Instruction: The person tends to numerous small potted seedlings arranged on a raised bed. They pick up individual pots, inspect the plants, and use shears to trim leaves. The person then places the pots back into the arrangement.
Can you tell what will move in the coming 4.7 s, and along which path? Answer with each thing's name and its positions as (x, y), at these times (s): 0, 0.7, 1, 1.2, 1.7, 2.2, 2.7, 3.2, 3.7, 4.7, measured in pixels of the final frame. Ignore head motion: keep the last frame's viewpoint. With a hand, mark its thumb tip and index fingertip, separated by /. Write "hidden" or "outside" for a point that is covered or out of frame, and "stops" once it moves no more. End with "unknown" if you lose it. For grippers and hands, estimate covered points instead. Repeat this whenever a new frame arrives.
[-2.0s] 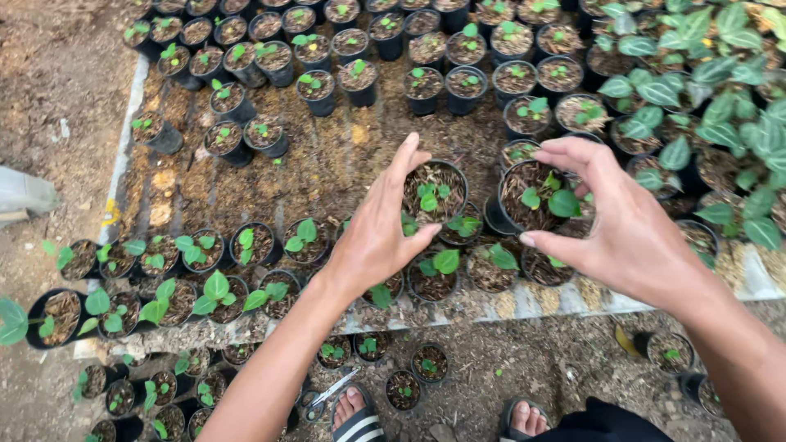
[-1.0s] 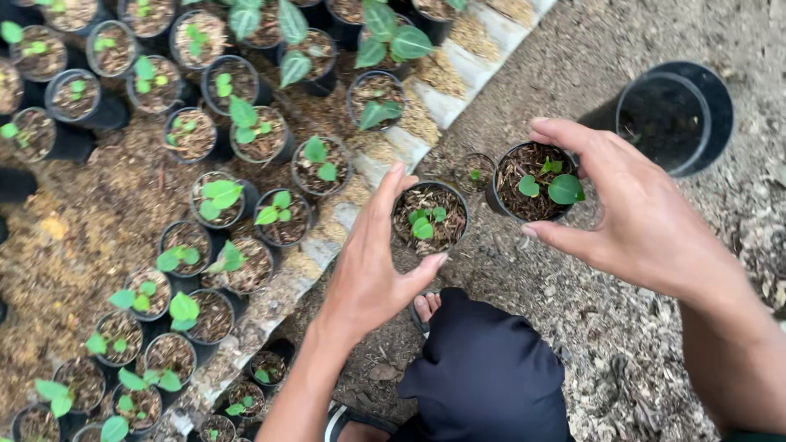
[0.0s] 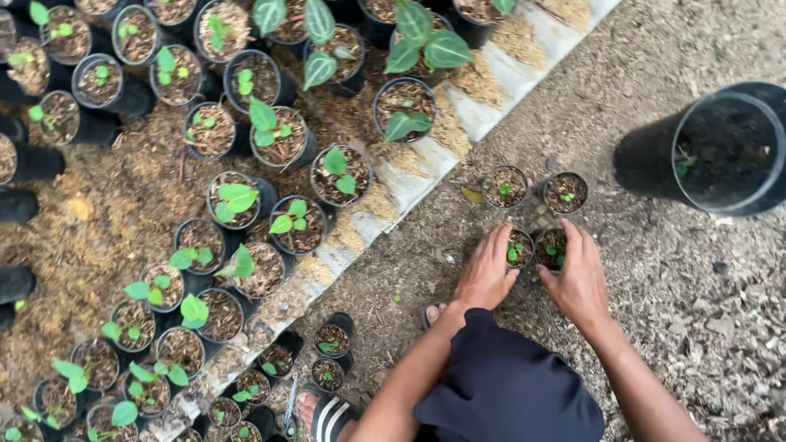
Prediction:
small black seedling pot: (209, 129) (209, 129) (209, 129) (209, 129) (209, 129) (220, 111) (156, 126) (101, 189) (358, 227) (544, 129)
small black seedling pot: (252, 80) (252, 80) (252, 80) (252, 80) (252, 80) (247, 71) (236, 73) (171, 90) (503, 147) (594, 130)
left hand: (517, 272)/(506, 222) (443, 260)/(442, 255) (296, 242)/(293, 236) (203, 224)/(182, 210) (215, 136)/(125, 101) (255, 127)/(144, 77) (206, 143)/(65, 98) (164, 207)/(69, 192) (385, 265)/(323, 238) (545, 153)/(530, 95)
right hand: (541, 268)/(568, 219) (520, 222)/(530, 217) (396, 190)/(399, 184) (302, 147)/(305, 144) (252, 56)/(262, 17) (256, 95)/(251, 21) (251, 98)/(236, 32) (205, 128)/(181, 48) (500, 201)/(561, 124) (575, 151)/(614, 126)

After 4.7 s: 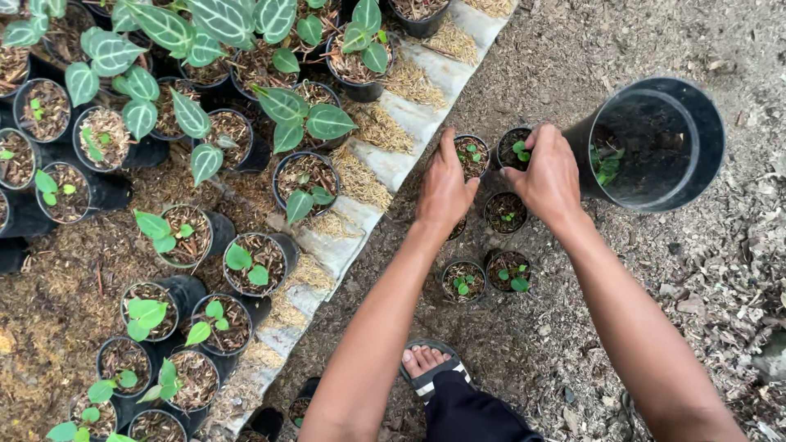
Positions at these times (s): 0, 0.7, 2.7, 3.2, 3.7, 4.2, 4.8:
small black seedling pot: (61, 190) (61, 190) (61, 190) (61, 190) (61, 190) (63, 167) (50, 176)
small black seedling pot: (102, 138) (102, 138) (102, 138) (102, 138) (102, 138) (88, 127) (89, 132)
left hand: (477, 179)/(447, 126) (458, 205)/(461, 196) outside outside/(41, 404) (53, 267)/(14, 244) (105, 164)/outside (90, 175)/outside
right hand: (506, 171)/(534, 142) (528, 172)/(543, 151) outside outside (34, 203)/(33, 189) (127, 158)/(76, 96) (129, 151)/(69, 106)

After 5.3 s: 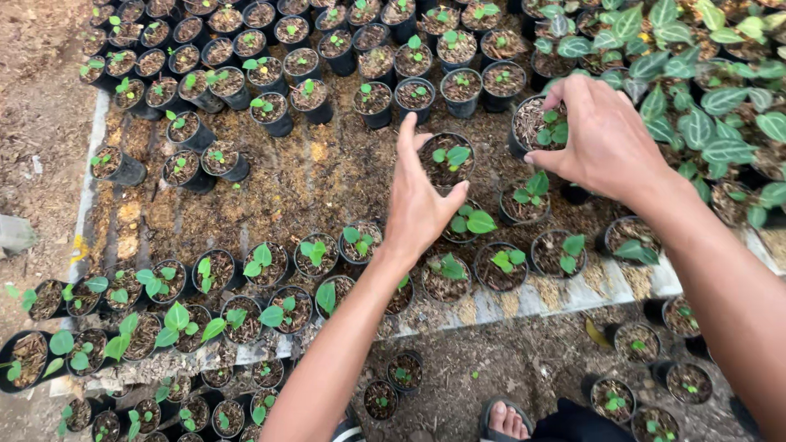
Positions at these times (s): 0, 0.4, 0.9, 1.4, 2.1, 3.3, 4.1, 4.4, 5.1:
small black seedling pot: (447, 160) (502, 230) (661, 362) (580, 379) (541, 347) (532, 340) stops
small black seedling pot: (539, 125) (631, 212) outside (682, 396) (580, 345) hidden (589, 345) stops
left hand: (466, 186)/(405, 115) (511, 260)/(463, 171) (627, 393)/(622, 294) (573, 405)/(565, 342) (545, 368)/(525, 326) (536, 371)/(533, 365) (349, 291)/(330, 257) (258, 266)/(233, 238) (198, 181)/(144, 144)
right hand: (531, 161)/(557, 102) (610, 253)/(648, 181) (772, 424)/outside (650, 416)/(693, 391) (571, 356)/(590, 328) (592, 352)/(601, 343) (403, 284)/(399, 257) (302, 247)/(300, 226) (223, 178)/(206, 141)

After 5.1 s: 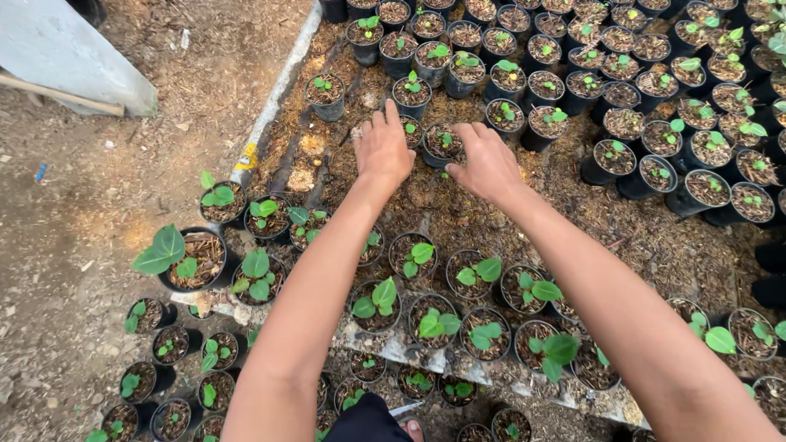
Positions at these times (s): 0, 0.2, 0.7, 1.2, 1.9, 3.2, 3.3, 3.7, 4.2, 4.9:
small black seedling pot: (407, 133) (408, 132) (410, 135) (452, 144) outside outside outside outside outside outside
small black seedling pot: (442, 142) (439, 143) (437, 142) (481, 159) outside outside outside outside outside outside
left hand: (412, 157)/(386, 98) (417, 158)/(392, 91) (411, 156)/(390, 93) (449, 173)/(435, 90) (729, 368)/outside outside outside outside outside outside
right hand: (450, 170)/(457, 128) (438, 168)/(446, 114) (430, 165)/(439, 108) (475, 190)/(483, 127) (777, 408)/outside outside outside outside outside outside

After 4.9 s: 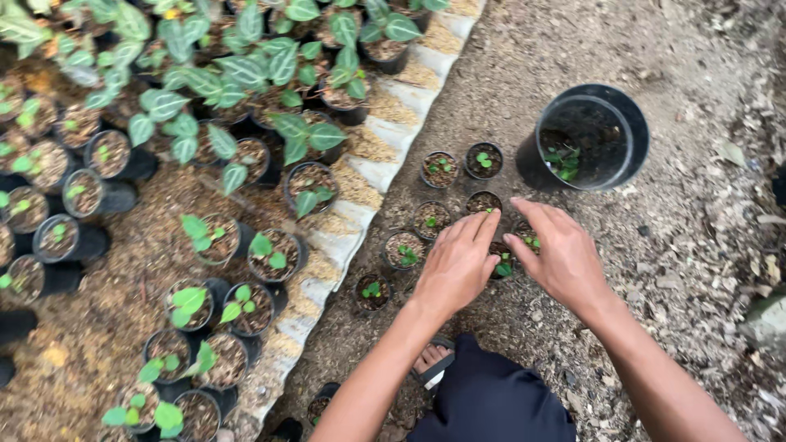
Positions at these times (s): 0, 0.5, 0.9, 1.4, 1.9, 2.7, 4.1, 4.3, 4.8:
small black seedling pot: (519, 257) (487, 282) hidden hidden hidden hidden hidden hidden hidden
small black seedling pot: outside outside outside outside outside outside (65, 311) (116, 283) (104, 308)
small black seedling pot: outside outside outside outside outside outside (113, 243) (145, 239) (131, 270)
left hand: (495, 260)/(494, 210) (358, 321)/(330, 269) (178, 424)/(112, 392) outside outside outside (90, 330)/outside (138, 308)/(27, 280) (98, 335)/(44, 319)
right hand: (509, 238)/(517, 198) (363, 291)/(340, 246) (204, 376)/(148, 344) outside outside outside (113, 289)/(76, 231) (145, 290)/(124, 234) (85, 298)/(54, 263)

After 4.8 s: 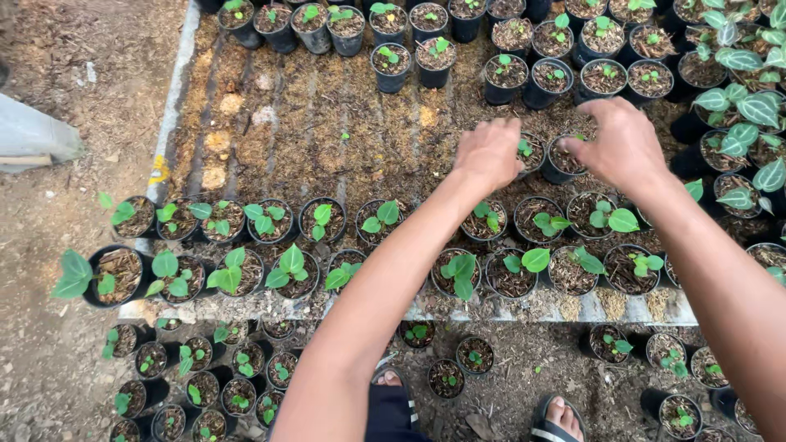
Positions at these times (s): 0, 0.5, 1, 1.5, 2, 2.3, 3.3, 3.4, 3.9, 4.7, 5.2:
tiny green sprout: (345, 136) (345, 136) (340, 124) (375, 97) (533, 366) hidden hidden hidden hidden hidden hidden
small metal shears: (382, 363) (382, 363) (382, 363) (382, 363) (382, 363) (382, 363) (382, 363) (382, 363) (382, 363) (350, 389) hidden
left hand: (525, 168)/(514, 121) (317, 164)/(299, 143) (322, 155)/(302, 138) (349, 158)/(339, 132) (465, 333)/(478, 319) (499, 368)/(507, 361) (424, 365)/(425, 367) (397, 374)/(395, 375) (363, 440)/(371, 412) (357, 416)/(354, 410) (368, 412)/(365, 398)
right hand: (560, 146)/(582, 110) (354, 147)/(354, 134) (327, 124)/(331, 121) (364, 113)/(375, 120) (522, 392)/(522, 385) (551, 421)/(541, 410) (451, 377)/(451, 367) (420, 377)/(421, 370) (377, 402)/(374, 391) (369, 385)/(356, 376) (353, 402)/(356, 397)

